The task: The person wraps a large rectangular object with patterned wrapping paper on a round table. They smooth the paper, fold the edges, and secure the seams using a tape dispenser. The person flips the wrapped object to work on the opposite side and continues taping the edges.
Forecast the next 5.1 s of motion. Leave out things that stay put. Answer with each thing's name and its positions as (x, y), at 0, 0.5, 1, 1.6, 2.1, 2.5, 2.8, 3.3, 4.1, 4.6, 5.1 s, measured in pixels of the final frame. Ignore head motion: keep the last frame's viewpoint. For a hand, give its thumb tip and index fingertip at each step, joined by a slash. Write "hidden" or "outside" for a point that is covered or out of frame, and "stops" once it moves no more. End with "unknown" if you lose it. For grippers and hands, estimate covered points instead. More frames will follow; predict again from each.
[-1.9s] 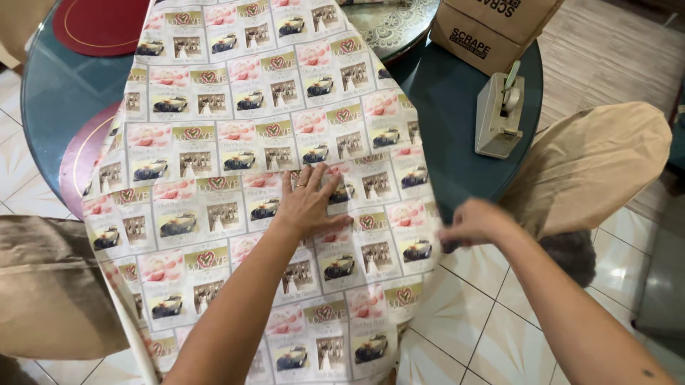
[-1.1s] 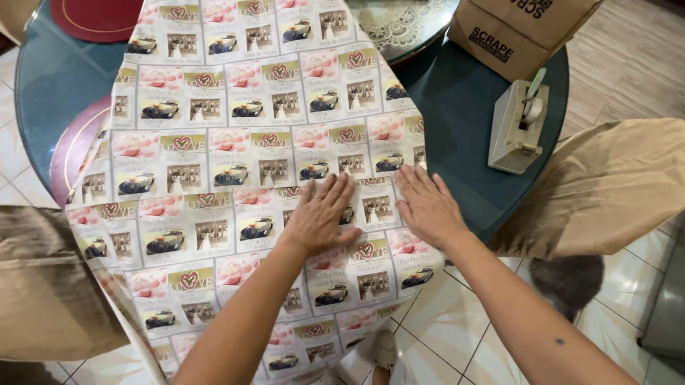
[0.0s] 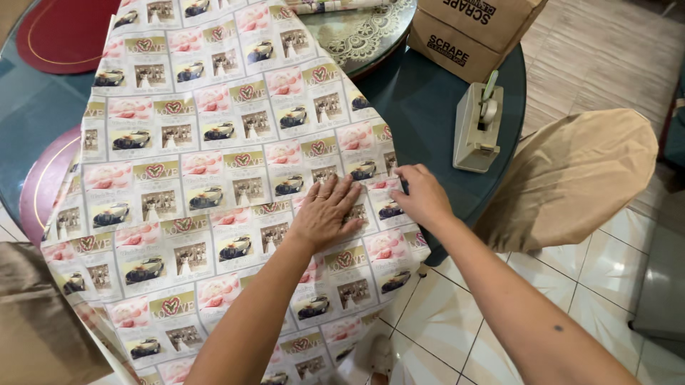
patterned wrapping paper: (233, 198) (234, 196) (239, 192) (237, 181) (230, 188) (236, 191) (236, 191) (244, 198) (241, 182) (273, 147) (273, 147)
beige tape dispenser: (478, 126) (478, 126) (478, 126) (478, 126) (478, 126) (478, 126) (478, 126) (478, 126) (478, 126) (490, 132) (502, 133)
strip of clear tape: hidden hidden hidden hidden hidden hidden hidden hidden hidden (482, 162) (488, 187)
left hand: (360, 220)/(356, 183) (360, 227)/(356, 186) (357, 233)/(348, 186) (364, 220)/(360, 176) (352, 204)/(348, 182) (305, 216)/(296, 184) (305, 218)/(301, 189) (321, 220)/(311, 188) (370, 209)/(371, 177) (472, 179)/(470, 167) (475, 175)/(471, 164)
right hand: (395, 192)/(398, 171) (384, 109)/(380, 128) (337, 70)/(329, 43) (354, 68)/(352, 32) (370, 164)/(363, 152) (373, 181)/(361, 154) (362, 182)/(353, 166) (377, 174)/(371, 159) (493, 155)/(491, 158) (491, 159)/(492, 161) (493, 202)/(493, 206)

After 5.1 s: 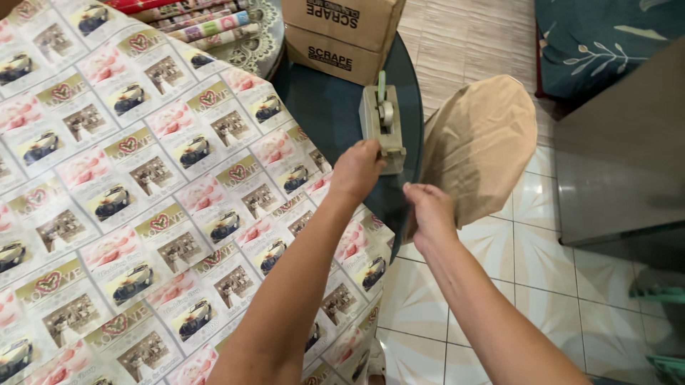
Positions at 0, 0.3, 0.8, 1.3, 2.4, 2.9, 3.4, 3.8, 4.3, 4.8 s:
patterned wrapping paper: (155, 203) (155, 203) (155, 203) (155, 203) (155, 203) (99, 279) (119, 269) (138, 266) (148, 217) (148, 217)
beige tape dispenser: (382, 126) (385, 126) (388, 120) (381, 120) (363, 123) (363, 123) (363, 123) (363, 123) (363, 123) (380, 121)
strip of clear tape: (398, 171) (397, 183) (407, 184) (412, 182) (296, 193) (296, 194) (296, 197) (294, 197) hidden hidden
left hand: (383, 163)/(376, 154) (383, 161)/(377, 151) (402, 158)/(403, 160) (404, 155)/(404, 158) (276, 205)/(262, 214) (277, 206)/(263, 203) (277, 210)/(258, 213) (254, 220)/(250, 217) (345, 182)/(339, 166) (379, 158)/(375, 150)
right hand: (406, 185)/(407, 188) (403, 208)/(405, 211) (404, 211)/(406, 215) (408, 209)/(407, 212) (312, 181)/(317, 177) (314, 187)/(317, 178) (317, 187)/(317, 168) (325, 164)/(324, 157) (394, 132)/(401, 132) (394, 137)/(396, 139)

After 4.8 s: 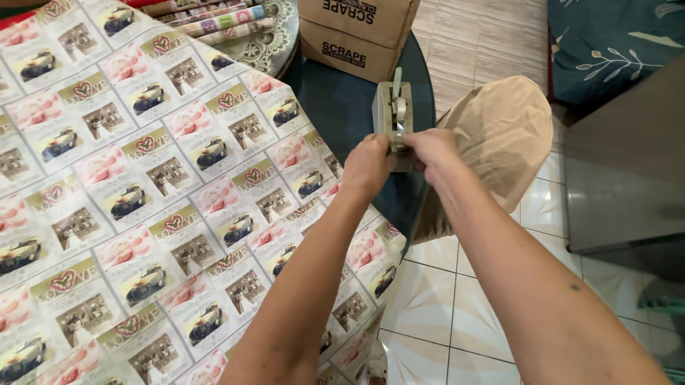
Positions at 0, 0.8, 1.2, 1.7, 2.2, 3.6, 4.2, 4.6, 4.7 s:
patterned wrapping paper: (166, 209) (166, 209) (166, 209) (166, 209) (166, 209) (167, 224) (160, 208) (169, 207) (170, 207)
strip of clear tape: (399, 139) (404, 169) (413, 171) (415, 173) (376, 170) (336, 168) (344, 166) (348, 174) (349, 173)
left hand: (391, 158)/(387, 150) (410, 151)/(415, 152) (408, 154)/(409, 157) (414, 156)/(416, 155) (353, 165)/(350, 169) (335, 180)/(323, 174) (326, 181)/(334, 147) (334, 169)/(339, 158) (336, 172)/(340, 157)
right hand: (405, 137)/(407, 139) (403, 183)/(401, 188) (406, 182)/(402, 189) (413, 185)/(411, 188) (386, 174)/(390, 181) (347, 169)/(344, 164) (356, 168)/(359, 159) (354, 178)/(358, 171) (354, 178)/(358, 170)

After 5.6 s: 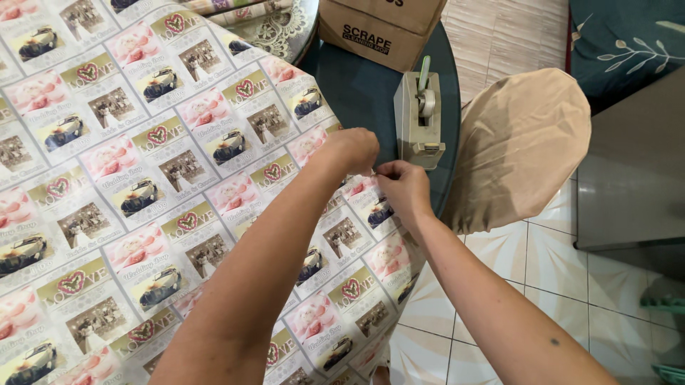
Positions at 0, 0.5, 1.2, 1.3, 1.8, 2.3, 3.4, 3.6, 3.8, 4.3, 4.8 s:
patterned wrapping paper: (180, 205) (181, 211) (181, 205) (181, 205) (181, 205) (181, 205) (181, 205) (181, 205) (181, 205) (158, 284) (158, 287)
beige tape dispenser: (420, 119) (420, 119) (419, 119) (420, 118) (423, 118) (424, 111) (407, 126) stops
strip of clear tape: hidden hidden (425, 141) (426, 139) (442, 177) (458, 188) (336, 185) (262, 218) (247, 234) (245, 235) (243, 239)
left hand: (364, 171)/(367, 163) (363, 159)/(368, 145) (414, 160)/(414, 146) (417, 154)/(416, 144) (429, 155)/(424, 145) (444, 147)/(456, 151) (292, 186)/(278, 183) (223, 232)/(209, 243) (219, 250)/(207, 253) (213, 255)/(210, 255) (215, 256)/(200, 254)
right hand: (381, 177)/(380, 171) (373, 171)/(379, 168) (434, 138)/(435, 140) (434, 137)/(434, 140) (449, 194)/(448, 200) (459, 216)/(458, 224) (371, 183)/(370, 186) (293, 204)/(296, 202) (270, 221)/(277, 221) (267, 221)/(278, 218) (274, 222)/(285, 201)

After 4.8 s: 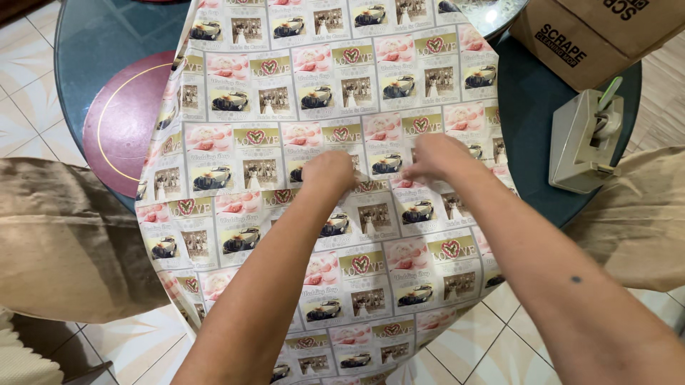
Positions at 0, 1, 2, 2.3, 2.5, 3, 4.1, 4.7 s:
patterned wrapping paper: (326, 178) (349, 134) (349, 134) (349, 134) (349, 134) (349, 134) (346, 193) (347, 193)
beige tape dispenser: (585, 140) (585, 140) (597, 142) (604, 132) (597, 128) (580, 147) stops
strip of clear tape: hidden hidden (579, 211) (593, 214) (595, 215) (528, 197) (326, 196) (323, 192)
left hand: (353, 183)/(341, 177) (517, 165)/(519, 150) (572, 171)/(594, 153) (603, 184)/(604, 185) (607, 179)/(607, 180) (507, 172)/(507, 166) (305, 199)/(293, 194) (294, 195)/(274, 180)
right hand: (409, 179)/(425, 166) (594, 155)/(601, 159) (582, 239)/(575, 244) (583, 239)/(580, 247) (585, 239)/(581, 245) (540, 214)/(540, 218) (345, 193)/(352, 188) (355, 190)/(378, 178)

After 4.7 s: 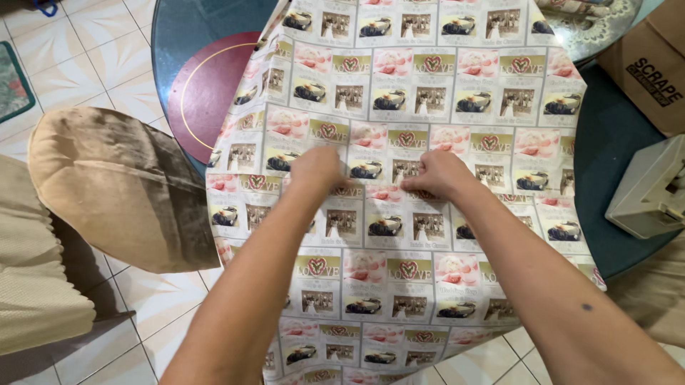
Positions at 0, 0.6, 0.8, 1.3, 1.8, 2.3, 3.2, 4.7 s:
patterned wrapping paper: (401, 187) (381, 139) (381, 139) (381, 139) (381, 139) (381, 139) (381, 139) (398, 184)
beige tape dispenser: (651, 189) (651, 189) (651, 189) (664, 157) (667, 156) (671, 162) outside (611, 190)
strip of clear tape: hidden hidden hidden hidden (653, 180) (640, 236) (655, 258) (337, 183)
left hand: (348, 183)/(331, 166) (456, 129)/(455, 133) (577, 159)/(577, 151) (631, 196)/(641, 189) (635, 195)/(638, 187) (627, 198)/(626, 184) (661, 213)/(657, 214) (306, 183)/(297, 175)
right hand: (406, 188)/(429, 179) (594, 136)/(601, 138) (659, 183)/outside (646, 188)/(644, 191) (658, 187)/(651, 189) (637, 262)/(632, 269) (640, 288)/(634, 293) (361, 182)/(374, 184)

